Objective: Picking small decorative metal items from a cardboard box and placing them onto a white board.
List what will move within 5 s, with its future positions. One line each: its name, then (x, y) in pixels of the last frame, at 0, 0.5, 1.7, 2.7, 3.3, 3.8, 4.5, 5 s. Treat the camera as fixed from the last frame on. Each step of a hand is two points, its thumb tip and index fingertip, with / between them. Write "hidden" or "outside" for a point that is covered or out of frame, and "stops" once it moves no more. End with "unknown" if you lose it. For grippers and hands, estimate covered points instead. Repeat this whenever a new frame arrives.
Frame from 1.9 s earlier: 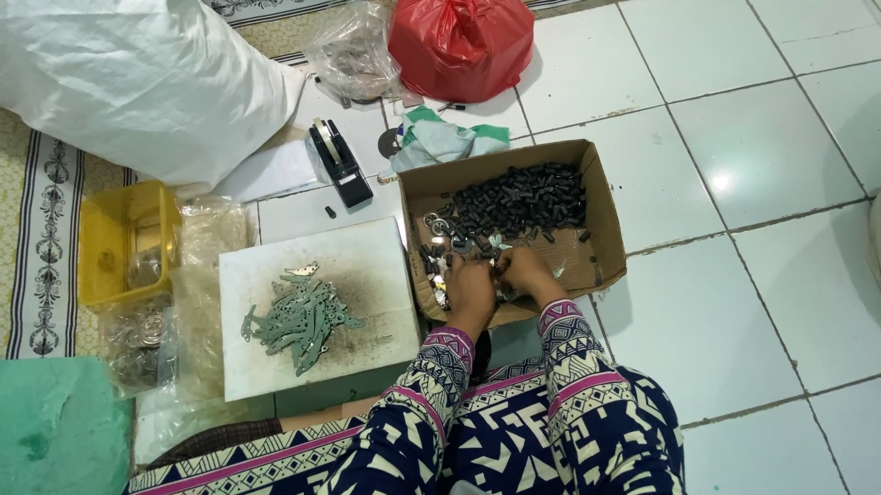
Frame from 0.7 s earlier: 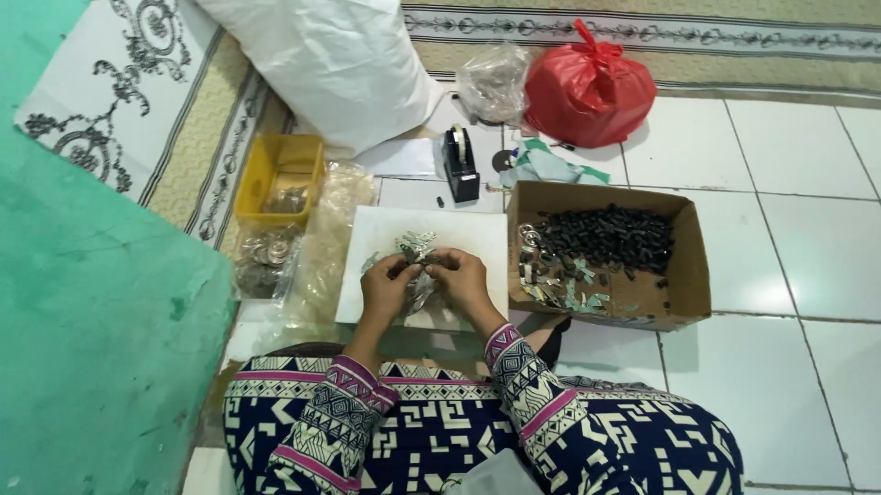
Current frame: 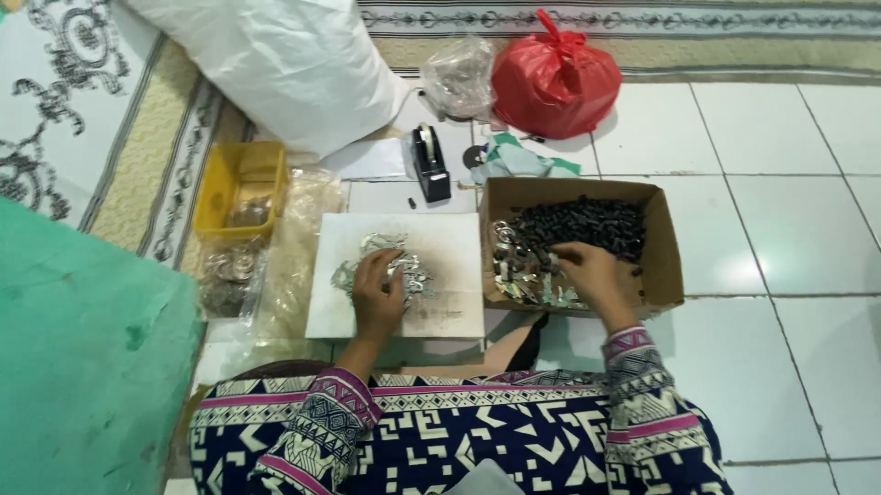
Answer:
left hand: (401, 270)/(403, 253) (570, 273)/(582, 266) (553, 296)/(548, 287) (547, 277)/(546, 272) (541, 287)/(538, 278) (540, 283)/(539, 280) (547, 272)/(546, 272) (544, 292)/(543, 289)
right hand: (559, 264)/(554, 248) (593, 310)/(601, 307) (613, 275)/(608, 284) (596, 265)/(590, 262) (573, 284)/(571, 289) (570, 286)/(569, 292) (622, 282)/(623, 286) (615, 282)/(619, 285)

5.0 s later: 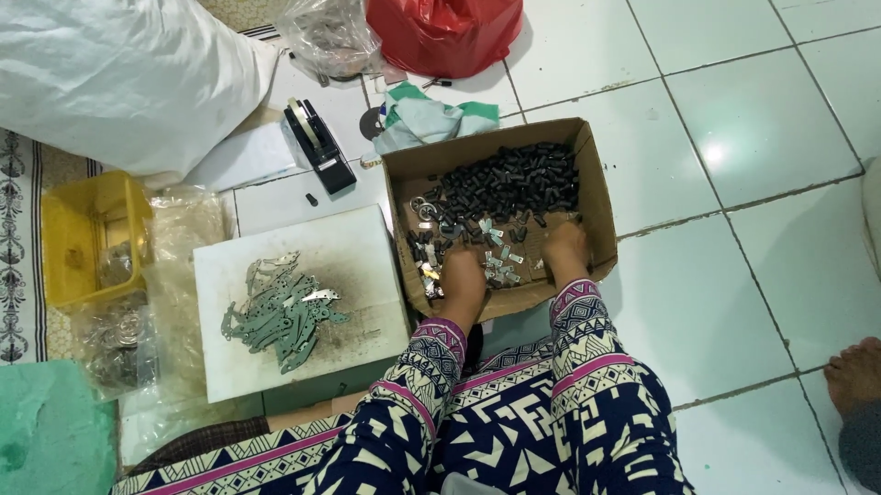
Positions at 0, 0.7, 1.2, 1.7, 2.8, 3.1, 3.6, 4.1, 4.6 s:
bunch of flat silver metal pieces: hidden (469, 240) (470, 258) (370, 267) (260, 318) hidden hidden hidden hidden
left hand: (480, 267)/(479, 263) (477, 238)/(473, 234) (474, 246)/(468, 244) (361, 266)/(362, 256) (247, 314)/(258, 304) (405, 286)/(407, 278) (453, 272)/(458, 255) (448, 267)/(451, 255) (445, 251)/(444, 241)
right hand: (554, 240)/(559, 241) (544, 243)/(546, 246) (539, 251)/(543, 252) (509, 245)/(510, 231) (426, 248)/(420, 230) (497, 256)/(494, 248) (489, 270)/(488, 269) (487, 255)/(489, 260) (485, 258)/(490, 257)

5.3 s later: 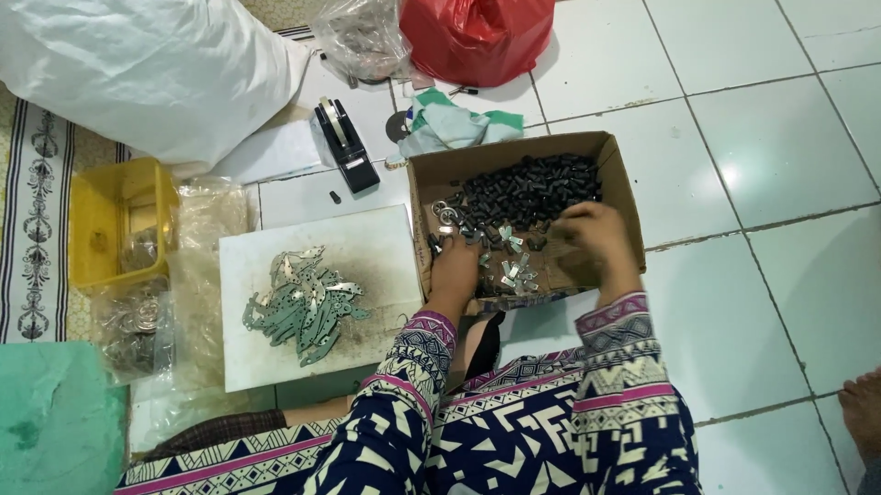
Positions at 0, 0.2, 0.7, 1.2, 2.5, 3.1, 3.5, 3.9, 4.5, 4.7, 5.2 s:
bunch of flat silver metal pieces: (562, 228) (603, 226) hidden hidden (557, 241) (526, 245) (451, 262) (351, 300) (287, 294) (240, 299) hidden
left hand: (467, 257)/(471, 256) (468, 257)/(471, 256) (473, 253)/(470, 251) (474, 253)/(468, 252) (482, 268)/(475, 265) (478, 249)/(480, 239) (434, 261)/(422, 252) (343, 306)/(333, 294) (198, 333)/(198, 320) (140, 357)/(139, 341) (186, 354)/(179, 341)
right hand: (561, 226)/(564, 217) (601, 221)/(607, 208) (589, 246)/(593, 246) (589, 239)/(591, 243) (556, 239)/(567, 240) (528, 231)/(532, 224) (462, 246)/(461, 231) (363, 292)/(358, 271) (289, 293)/(292, 264) (244, 317)/(242, 295) (211, 353)/(200, 330)

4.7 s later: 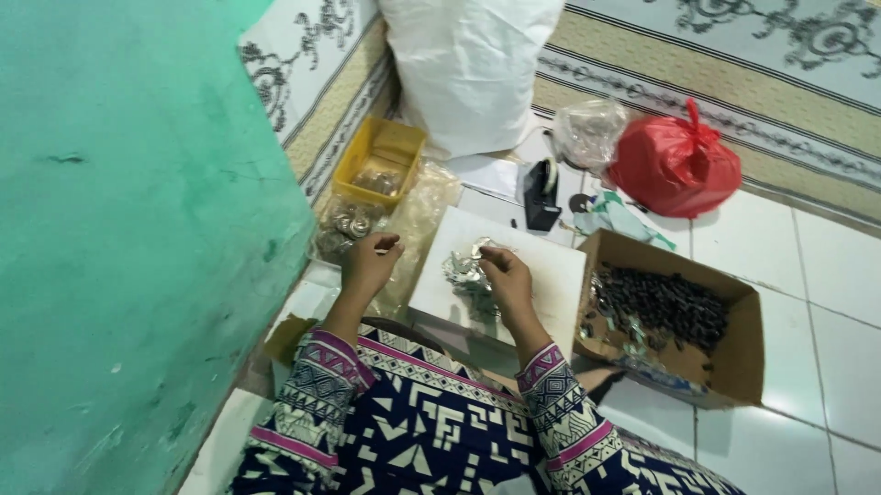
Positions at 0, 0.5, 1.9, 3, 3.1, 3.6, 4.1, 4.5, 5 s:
small clear plastic bag: hidden (404, 246) (452, 281) (525, 338) (526, 345) (521, 357) (524, 344) (529, 347) (525, 359)
left hand: (397, 248)/(393, 238) (384, 267)/(380, 256) (440, 265)/(448, 266) (509, 356)/(497, 352) (508, 354)/(502, 338) (541, 399)/(543, 384) (507, 352)/(508, 329) (513, 369)/(523, 357) (504, 385)/(517, 390)
right hand: (479, 264)/(481, 248) (398, 277)/(400, 256) (436, 318)/(445, 281) (536, 372)/(549, 366) (537, 370)/(552, 362) (558, 361)/(573, 323) (526, 371)/(536, 324) (530, 358)/(548, 322) (529, 361)/(544, 317)

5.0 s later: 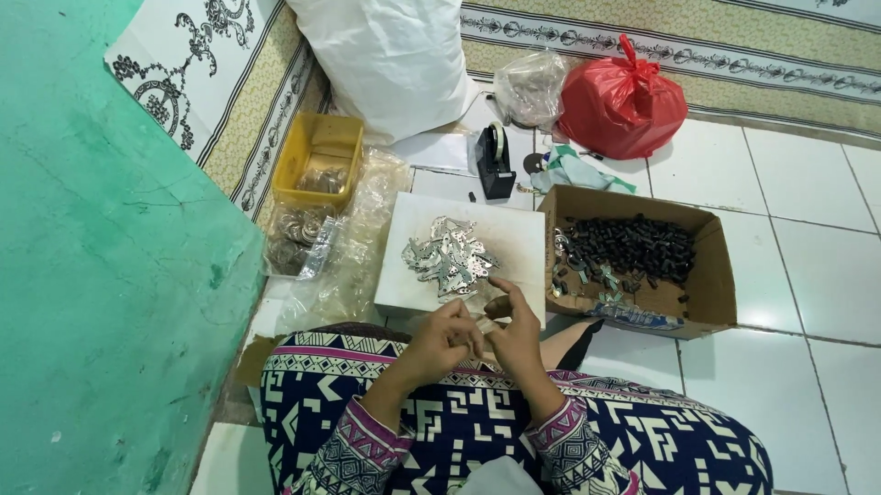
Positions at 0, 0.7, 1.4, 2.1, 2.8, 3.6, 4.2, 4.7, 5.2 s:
small clear plastic bag: (480, 325) (415, 278) (409, 266) (422, 274) (419, 272) (415, 269) (428, 278) (443, 283) (447, 286)
few flat silver metal plates: hidden hidden (473, 264) (501, 261) (497, 263) (460, 280) (443, 282) hidden hidden
left hand: (463, 354)/(474, 356) (426, 295)/(435, 265) (427, 279)/(432, 255) (445, 291)/(445, 270) (444, 290)/(443, 266) (437, 291)/(440, 258) (437, 294)/(438, 258) (440, 299)/(439, 261) (447, 298)/(445, 263)
right hand: (487, 326)/(493, 279) (449, 305)/(450, 269) (473, 277)/(467, 269) (514, 268)/(519, 257) (502, 271)/(513, 261) (470, 281)/(468, 271) (450, 290)/(451, 269) (468, 292)/(471, 270) (481, 283)/(478, 273)

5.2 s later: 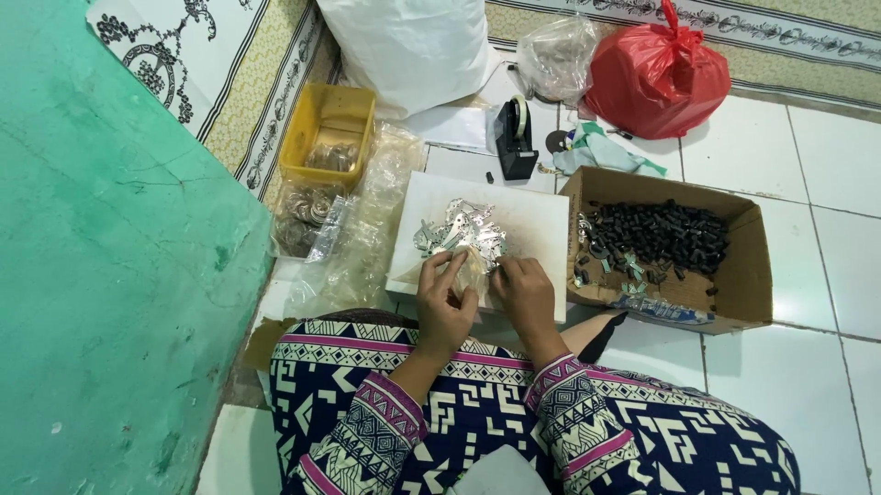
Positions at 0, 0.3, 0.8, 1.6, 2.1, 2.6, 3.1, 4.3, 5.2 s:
few flat silver metal plates: (496, 264) (515, 258) (476, 275) hidden hidden hidden hidden hidden hidden
few flat silver metal plates: hidden hidden hidden hidden hidden (485, 249) (500, 264) (480, 271) (474, 277)
left hand: (467, 287)/(465, 251) (469, 288)/(466, 251) (472, 288)/(468, 250) (472, 290)/(469, 255) (457, 284)/(448, 244) (459, 279)/(456, 249) (454, 271)/(459, 254) (448, 281)/(458, 252) (470, 288)/(481, 262)
right hand: (501, 271)/(499, 261) (527, 266)/(526, 250) (482, 285)/(480, 276) (479, 267)/(484, 249) (473, 285)/(477, 243) (482, 262)/(478, 248) (507, 265)/(509, 257) (485, 275)/(482, 266) (474, 280)/(490, 258)

